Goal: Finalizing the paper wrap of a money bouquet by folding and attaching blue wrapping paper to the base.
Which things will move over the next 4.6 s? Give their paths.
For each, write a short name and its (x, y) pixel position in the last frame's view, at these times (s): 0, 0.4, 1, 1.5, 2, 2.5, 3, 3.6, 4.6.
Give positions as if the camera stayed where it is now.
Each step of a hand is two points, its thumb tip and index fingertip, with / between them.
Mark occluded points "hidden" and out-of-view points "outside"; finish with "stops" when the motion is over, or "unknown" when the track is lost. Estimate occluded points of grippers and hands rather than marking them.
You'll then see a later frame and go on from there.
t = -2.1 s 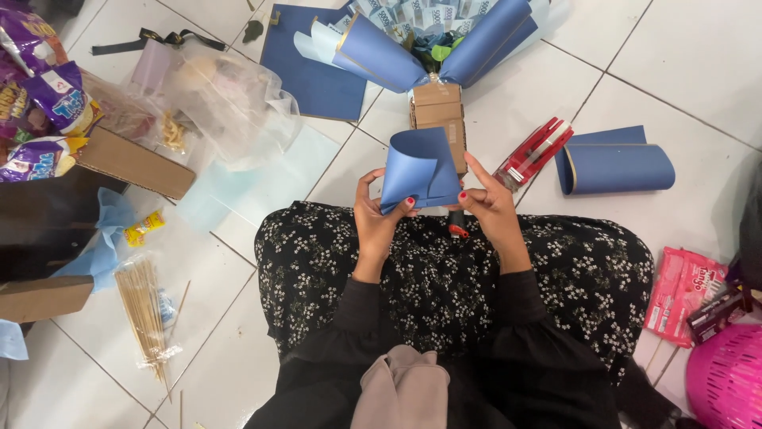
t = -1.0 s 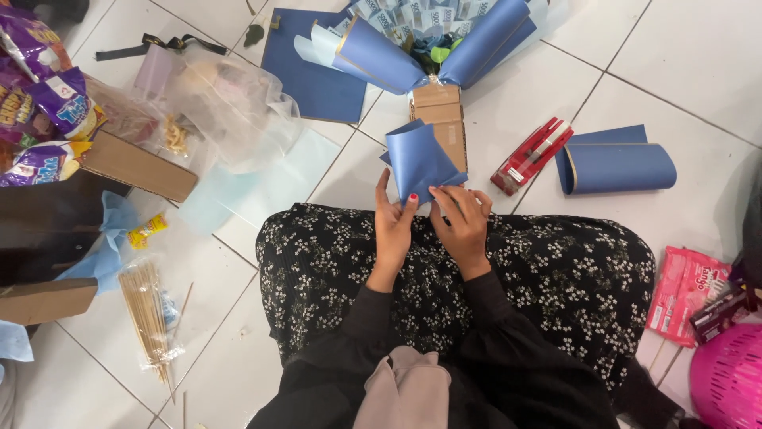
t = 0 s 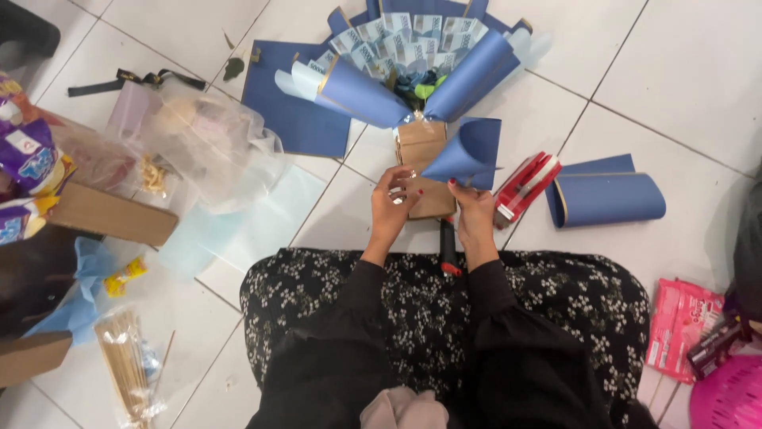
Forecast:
folded blue wrapping paper: (467, 154) (451, 109) (446, 100) (443, 96) (489, 185) (513, 135) hidden hidden (362, 62)
money bouquet with cardboard base: (419, 100) (419, 100) (419, 100) (419, 100) (413, 96) (371, 120) (388, 138) (400, 156) (394, 166)
left hand: (422, 192)/(410, 168) (416, 142)/(384, 145) (412, 122)/(385, 138) (415, 121)/(385, 137) (426, 167)/(391, 169) (404, 204)/(379, 190) (404, 245)/(363, 196) (414, 260)/(377, 211) (415, 239)/(390, 224)
right hand: (444, 183)/(462, 172) (426, 130)/(445, 141) (418, 117)/(440, 128) (418, 116)/(441, 124) (473, 211)/(480, 214) (491, 183)/(499, 175) (408, 242)/(429, 191) (416, 260)/(438, 216) (416, 252)/(428, 228)

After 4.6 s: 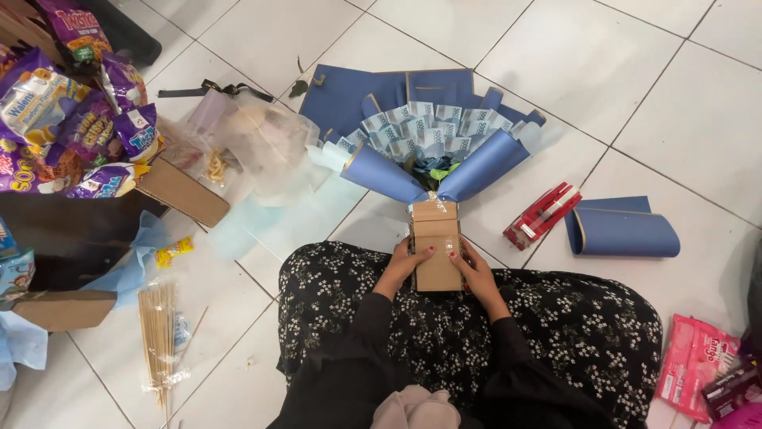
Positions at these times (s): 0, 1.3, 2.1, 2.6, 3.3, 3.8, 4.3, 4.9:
money bouquet with cardboard base: (432, 174) (433, 167) (434, 167) (433, 168) (436, 164) (437, 156) (436, 163) (445, 163)
black and red utility knife: (465, 280) (465, 280) (465, 280) (465, 280) (465, 280) (467, 260) (482, 248) (491, 243)
left hand: (443, 244)/(418, 232) (429, 244)/(412, 221) (428, 243)/(412, 221) (436, 246)/(410, 220) (439, 251)/(417, 219) (431, 244)/(414, 214) (430, 242)/(414, 212) (439, 248)/(420, 215)
right hand: (445, 250)/(456, 235) (446, 260)/(458, 237) (444, 263)/(458, 237) (442, 264)/(456, 240) (452, 260)/(462, 238) (457, 278)/(469, 258) (469, 266)/(489, 252) (464, 245)/(467, 240)

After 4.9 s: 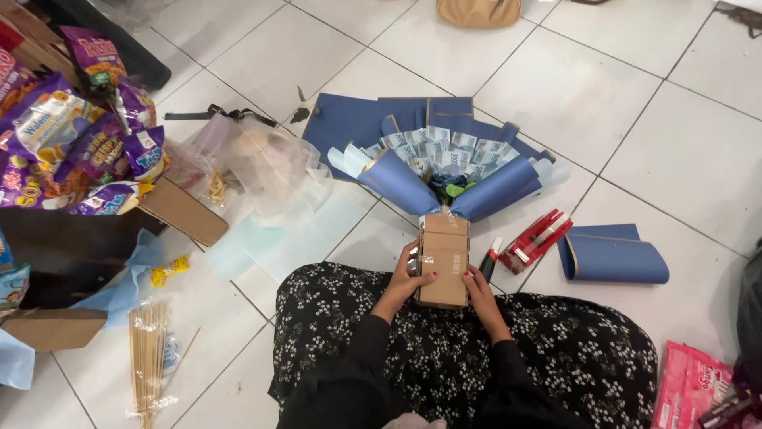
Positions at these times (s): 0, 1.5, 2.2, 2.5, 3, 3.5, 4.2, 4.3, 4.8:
money bouquet with cardboard base: (445, 188) (461, 174) (465, 175) (462, 176) stops
strip of clear tape: hidden hidden hidden hidden (513, 275) (501, 271) (430, 239) stops
left hand: (440, 271)/(420, 238) (442, 240)/(424, 237) (444, 245)/(424, 228) (488, 257)/(513, 247) (509, 265)/(519, 258) (482, 254)/(498, 237) (448, 266)/(417, 240) stops
right hand: (464, 269)/(467, 264) (540, 253)/(542, 256) (509, 265)/(506, 266) (510, 266)/(505, 271) (503, 272)/(500, 277) (497, 271)/(496, 271) (436, 244)/(430, 221) (431, 242)/(431, 228) (426, 243)/(426, 226)

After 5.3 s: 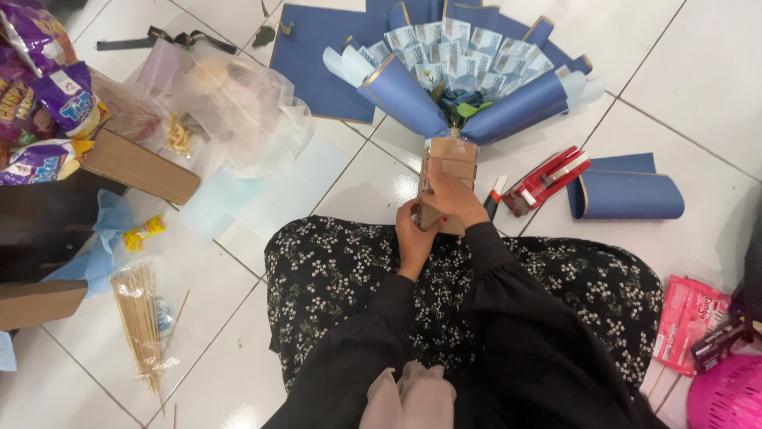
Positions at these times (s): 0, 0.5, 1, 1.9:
right hand: (422, 194)/(431, 166) (425, 198)/(438, 174) (427, 197)/(441, 177) (452, 206)/(465, 189)

